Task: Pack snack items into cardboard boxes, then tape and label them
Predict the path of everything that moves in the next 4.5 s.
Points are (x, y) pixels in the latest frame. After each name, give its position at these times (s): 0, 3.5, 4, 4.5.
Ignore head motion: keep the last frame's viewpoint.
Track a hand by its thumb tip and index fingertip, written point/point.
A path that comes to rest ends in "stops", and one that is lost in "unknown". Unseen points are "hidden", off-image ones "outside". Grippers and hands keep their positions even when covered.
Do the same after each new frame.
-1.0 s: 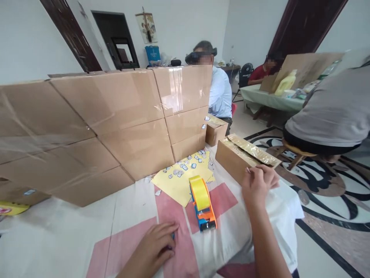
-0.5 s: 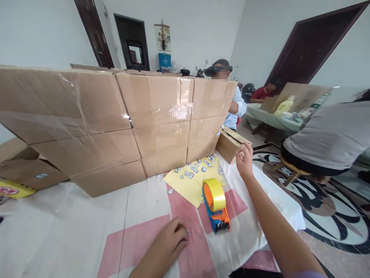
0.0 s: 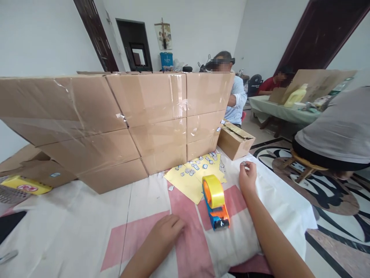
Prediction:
brown cardboard box with shiny tape-covered lid: (43, 168) (115, 238) hidden hidden
yellow snack carton: (26, 185) (26, 185) (26, 172) outside
left hand: (179, 225)/(183, 229) outside (28, 176)/(14, 174) outside
right hand: (243, 164)/(244, 164) (139, 243)/(156, 190) unknown

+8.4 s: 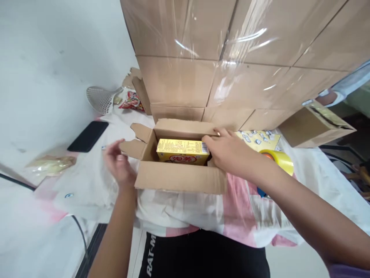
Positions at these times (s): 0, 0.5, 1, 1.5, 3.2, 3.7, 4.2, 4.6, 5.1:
brown cardboard box with shiny tape-covered lid: (180, 158) (183, 165) (182, 167) (195, 174) hidden (206, 171) (204, 177) stops
orange and blue tape dispenser with yellow roll: (277, 167) (277, 167) (277, 167) (277, 167) (289, 180) (285, 179) (297, 205) (315, 245) (329, 265)
right hand: (218, 151)/(206, 147) (211, 157)/(194, 138) (221, 145)/(220, 129) (233, 152)/(227, 146) (265, 188)/(267, 177) (263, 176)/(260, 175) unknown

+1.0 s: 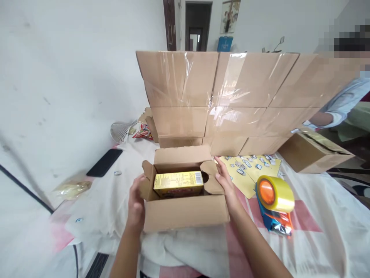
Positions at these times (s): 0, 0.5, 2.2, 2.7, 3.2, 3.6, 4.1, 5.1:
brown cardboard box with shiny tape-covered lid: (182, 192) (194, 200) hidden (203, 197) (202, 203) stops
orange and blue tape dispenser with yellow roll: (275, 202) (275, 202) (285, 208) (283, 205) (292, 232) (305, 273) outside outside
left hand: (135, 199)/(145, 176) (157, 193)/(160, 182) unknown
right hand: (216, 171)/(216, 156) (228, 177)/(222, 172) (268, 217)/(268, 204) (264, 203)/(263, 202) unknown

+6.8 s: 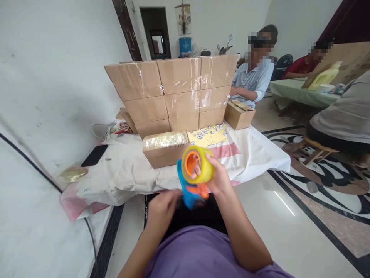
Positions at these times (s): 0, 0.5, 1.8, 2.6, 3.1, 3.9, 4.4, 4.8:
orange and blue tape dispenser with yellow roll: (195, 174) (214, 148) (206, 137) stops
strip of clear tape: hidden (140, 161) (141, 126) (150, 144) (148, 142) (149, 138) (153, 134) (153, 132)
left hand: (169, 193)/(172, 193) (142, 163)/(145, 162) (144, 164)/(138, 156) (148, 152)/(150, 151) (147, 151)/(149, 149) (150, 150)/(149, 143) (152, 145)/(138, 133) (151, 138)/(153, 139)
right hand: (209, 153)/(201, 165) (213, 137)/(209, 141) (143, 120)/(140, 111) (149, 135)/(143, 131) (149, 133)/(143, 129) (146, 129)/(139, 117) (148, 122)/(149, 120) (149, 120)/(149, 117)

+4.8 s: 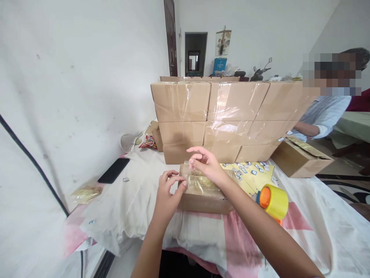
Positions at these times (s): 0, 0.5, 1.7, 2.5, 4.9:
brown cardboard box with shiny tape-covered lid: (205, 190) (205, 190) (205, 190) (205, 190) (192, 210)
strip of clear tape: (188, 175) (185, 182) (181, 180) (179, 178) (177, 197)
left hand: (184, 182)/(186, 182) (182, 193)/(176, 206) (182, 190)/(181, 200) (174, 189)/(169, 206) (157, 202)/(161, 204)
right hand: (189, 160)/(188, 153) (185, 169)/(179, 163) (184, 169)/(179, 164) (186, 162)/(181, 162) (227, 185)/(224, 181)

